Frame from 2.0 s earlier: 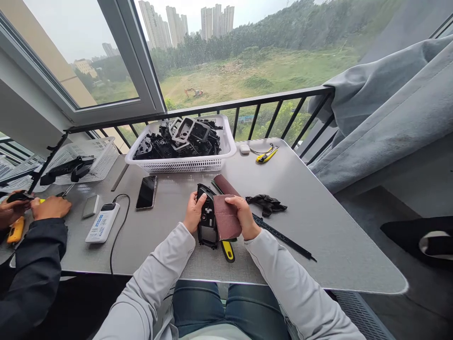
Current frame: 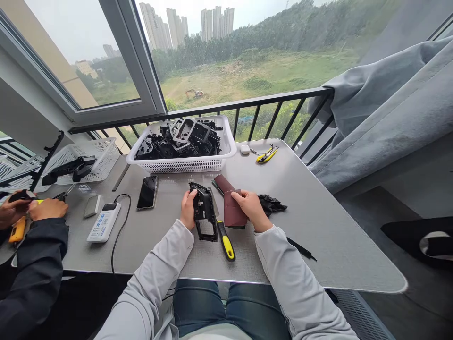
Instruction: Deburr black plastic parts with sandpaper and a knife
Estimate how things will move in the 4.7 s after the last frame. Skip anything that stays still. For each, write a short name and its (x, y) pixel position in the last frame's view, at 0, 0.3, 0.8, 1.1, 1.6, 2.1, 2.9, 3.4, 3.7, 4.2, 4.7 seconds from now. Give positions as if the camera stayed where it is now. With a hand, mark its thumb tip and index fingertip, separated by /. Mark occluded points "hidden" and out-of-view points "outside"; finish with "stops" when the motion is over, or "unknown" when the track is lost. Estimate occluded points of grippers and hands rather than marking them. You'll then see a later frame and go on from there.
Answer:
black plastic housing frame: (204, 212) (199, 210) (206, 213) (210, 208) (207, 217) (199, 210) (203, 223) (198, 210) (201, 225) (194, 209) (204, 224)
folded maroon sandpaper: (234, 210) (228, 211) (225, 221) stops
black cloth rag: (271, 204) (271, 204) (271, 204) (271, 204) (271, 204) (256, 193) (216, 197) (203, 213) (218, 197) (203, 218) (231, 194)
left hand: (197, 189)/(197, 193) (191, 189)/(200, 194) (197, 188)/(208, 190) (198, 191)/(207, 188) (203, 193)/(211, 201) (189, 188)/(200, 191) (202, 193)/(212, 199) (192, 189)/(202, 194) (202, 195)/(212, 200) (186, 188)/(199, 194) (203, 195)/(215, 202)
right hand: (231, 194)/(234, 201) (227, 195)/(227, 193) (213, 203)/(213, 203) (214, 201)/(211, 197) (223, 196)/(217, 192) (257, 192)/(253, 186) (219, 202)/(213, 194) (211, 215)/(202, 210) (224, 202)/(216, 195) (209, 222)/(197, 215) (234, 195)/(230, 187)

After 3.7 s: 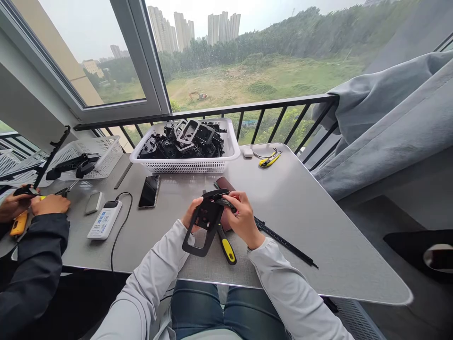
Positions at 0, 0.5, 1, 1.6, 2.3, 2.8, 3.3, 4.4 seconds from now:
black plastic housing frame: (202, 226) (196, 210) (206, 225) (208, 232) (207, 220) (206, 212) (209, 214) (209, 221)
black cloth rag: (221, 198) (206, 219) (234, 196) (213, 209) (214, 206) (198, 238) (205, 223) (209, 216)
left hand: (204, 196)/(214, 201) (189, 188)/(202, 194) (205, 196)/(217, 203) (204, 200)/(221, 206) unknown
right hand: (227, 203)/(219, 196) (211, 223)/(199, 216) (237, 197)/(233, 189) (213, 213)/(205, 200) (216, 211)/(206, 199) (204, 239)/(191, 240) (211, 221)/(199, 218) (211, 216)/(203, 213)

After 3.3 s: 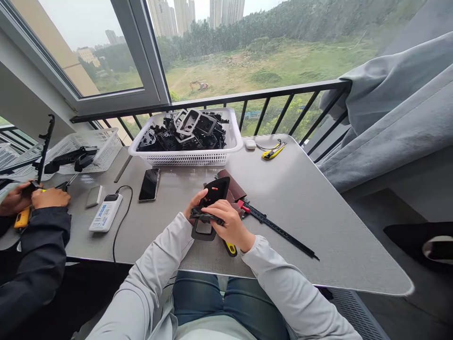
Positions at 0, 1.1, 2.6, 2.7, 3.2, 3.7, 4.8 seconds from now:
black plastic housing frame: (210, 207) (210, 214) (200, 197) (195, 196) (193, 195) (191, 194) hidden
black cloth rag: (206, 216) (209, 209) (210, 213) (211, 214) (213, 214) (218, 210) (208, 215)
left hand: (206, 188)/(216, 187) (208, 186)/(223, 194) (185, 177)/(201, 184) (183, 177)/(199, 183) (177, 177)/(191, 181) (174, 179)/(189, 181) unknown

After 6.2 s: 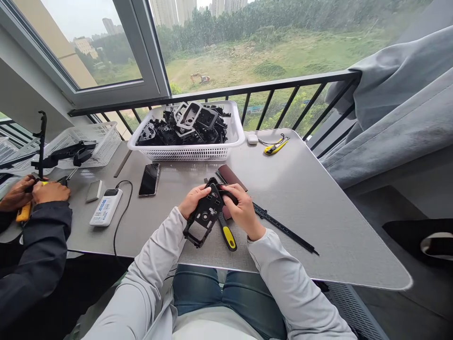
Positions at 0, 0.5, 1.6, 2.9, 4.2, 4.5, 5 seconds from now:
black cloth rag: (227, 195) (228, 197) (230, 201) (225, 204) (230, 209) (232, 207) (227, 203)
right hand: (223, 195)/(216, 190) (224, 195)/(216, 190) (229, 201)/(219, 197) (224, 205)/(215, 201) (228, 204)/(220, 204) (230, 205)/(222, 206) (227, 203)/(217, 201)

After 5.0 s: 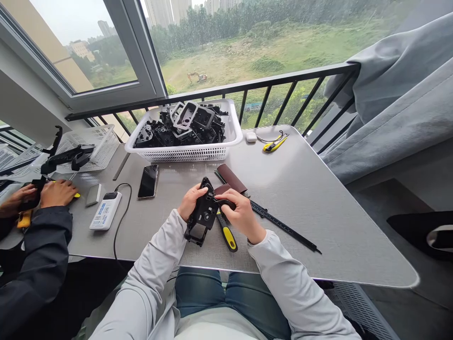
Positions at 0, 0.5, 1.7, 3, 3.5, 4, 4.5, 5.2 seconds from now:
black plastic housing frame: (202, 212) (202, 211) (203, 215) (204, 219) (199, 221) (200, 222) (204, 217) (203, 214)
black cloth rag: (226, 204) (226, 202) (218, 205) (222, 205) (219, 213) (223, 204) (227, 203) (219, 203)
left hand: (210, 188)/(209, 191) (207, 185)/(205, 189) (210, 187)/(203, 193) (214, 188)/(207, 194) (213, 187)/(210, 195) (214, 189)/(212, 195) (209, 185)/(207, 193) (201, 180)/(198, 190)
right hand: (225, 203)/(216, 201) (226, 200)/(217, 198) (218, 207)/(207, 206) (214, 205)/(208, 205) (211, 208)/(206, 212) (217, 199)/(211, 198) (220, 200)/(213, 198) (215, 201)/(210, 196)

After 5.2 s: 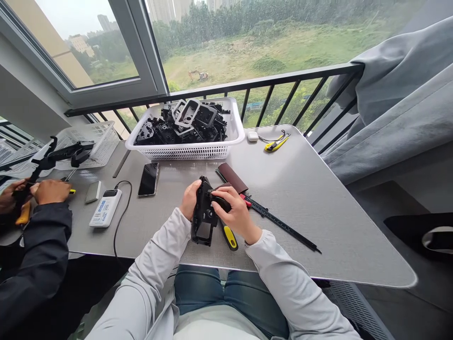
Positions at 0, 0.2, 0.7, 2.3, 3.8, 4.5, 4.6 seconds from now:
black cloth rag: (221, 202) (225, 201) (224, 202) (228, 203) (227, 202) (233, 198) (232, 201)
left hand: (202, 178)/(200, 188) (200, 178)/(198, 188) (196, 179)/(196, 187) (198, 188)/(196, 183) (205, 185)/(203, 192) (196, 181)/(196, 189) (195, 180)/(196, 189)
right hand: (216, 200)/(212, 195) (217, 198)/(212, 194) (218, 201)/(213, 200) (223, 202)/(215, 199) (224, 201)/(217, 203) (231, 191)/(229, 191) (229, 190)/(230, 195)

